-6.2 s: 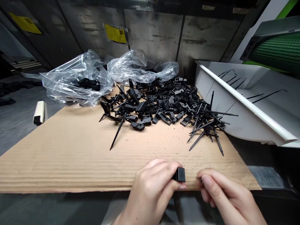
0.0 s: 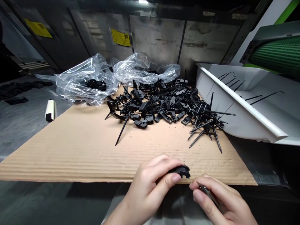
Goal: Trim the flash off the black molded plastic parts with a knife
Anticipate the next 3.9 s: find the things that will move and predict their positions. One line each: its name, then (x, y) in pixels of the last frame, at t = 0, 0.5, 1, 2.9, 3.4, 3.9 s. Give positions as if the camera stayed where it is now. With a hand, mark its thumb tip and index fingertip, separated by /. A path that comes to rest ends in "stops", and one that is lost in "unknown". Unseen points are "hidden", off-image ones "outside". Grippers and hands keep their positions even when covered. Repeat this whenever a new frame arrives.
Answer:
small metal trimming knife: hidden hidden (191, 174) (215, 173) (211, 181) (208, 189)
left hand: (179, 174)/(187, 170) (179, 176)/(183, 169) (173, 170)/(186, 164) (175, 175)/(188, 171) (172, 168)/(183, 170) (173, 168)/(186, 168)

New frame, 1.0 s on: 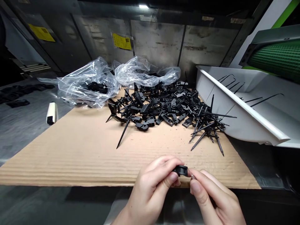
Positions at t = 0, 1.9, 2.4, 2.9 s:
small metal trimming knife: (193, 178) (217, 177) (214, 185) (211, 193)
left hand: (175, 174)/(189, 167) (177, 179)/(191, 175) (174, 172)/(186, 173) (175, 171)/(189, 172)
right hand: (190, 184)/(183, 175) (203, 171)/(200, 173) unknown

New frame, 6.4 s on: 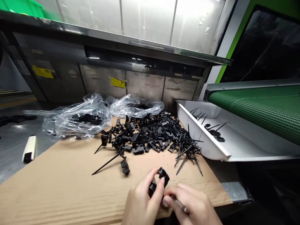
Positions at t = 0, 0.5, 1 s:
black molded plastic clip: (152, 188) (171, 194) (162, 185)
black molded plastic clip: (163, 176) (147, 165) (147, 165)
left hand: (158, 177)/(157, 169) (173, 192)/(166, 165) (163, 180)/(163, 167)

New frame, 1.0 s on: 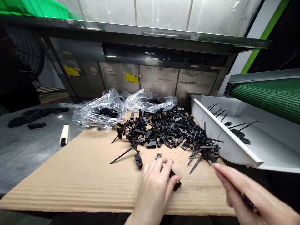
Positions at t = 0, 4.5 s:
black molded plastic clip: (175, 180) (182, 194)
left hand: (175, 175)/(175, 163) (176, 199)/(182, 196)

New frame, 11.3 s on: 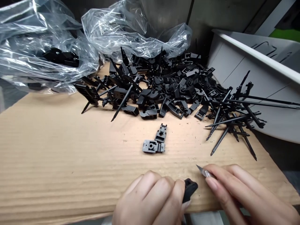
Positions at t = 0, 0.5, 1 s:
small metal trimming knife: hidden (223, 182) (199, 181)
black molded plastic clip: hidden (178, 193) (183, 182)

